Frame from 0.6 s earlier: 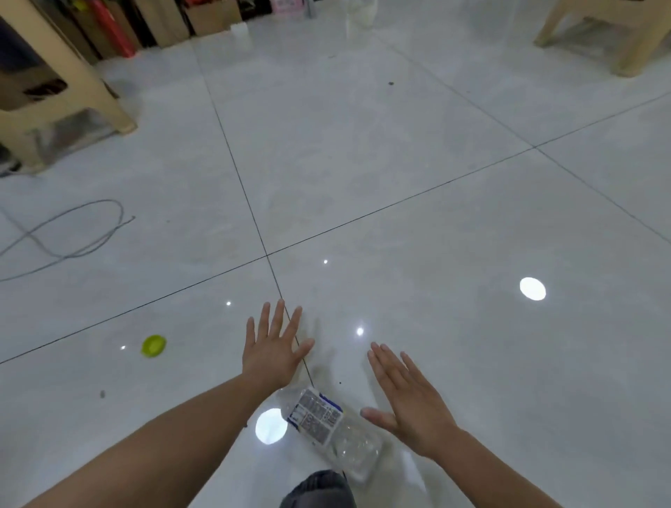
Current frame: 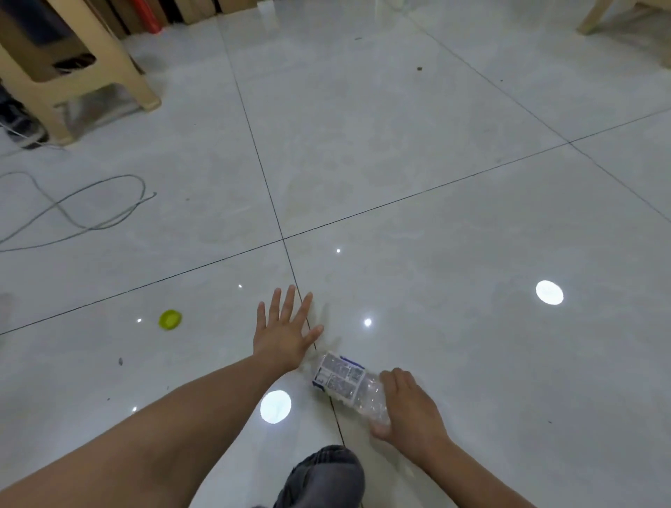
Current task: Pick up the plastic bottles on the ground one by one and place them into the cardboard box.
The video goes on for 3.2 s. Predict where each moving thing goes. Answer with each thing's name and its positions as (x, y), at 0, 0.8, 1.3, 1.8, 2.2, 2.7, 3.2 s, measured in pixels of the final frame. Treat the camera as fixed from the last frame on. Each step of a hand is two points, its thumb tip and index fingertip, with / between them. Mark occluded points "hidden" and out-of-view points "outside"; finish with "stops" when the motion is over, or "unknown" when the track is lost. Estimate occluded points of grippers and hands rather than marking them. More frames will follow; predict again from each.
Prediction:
clear plastic bottle with blue and white label: (349, 383) (580, 419) hidden hidden hidden hidden hidden
left hand: (324, 320)/(308, 289) (485, 336)/(481, 294) outside unknown
right hand: (366, 450)/(380, 396) (562, 459)/(591, 475) unknown

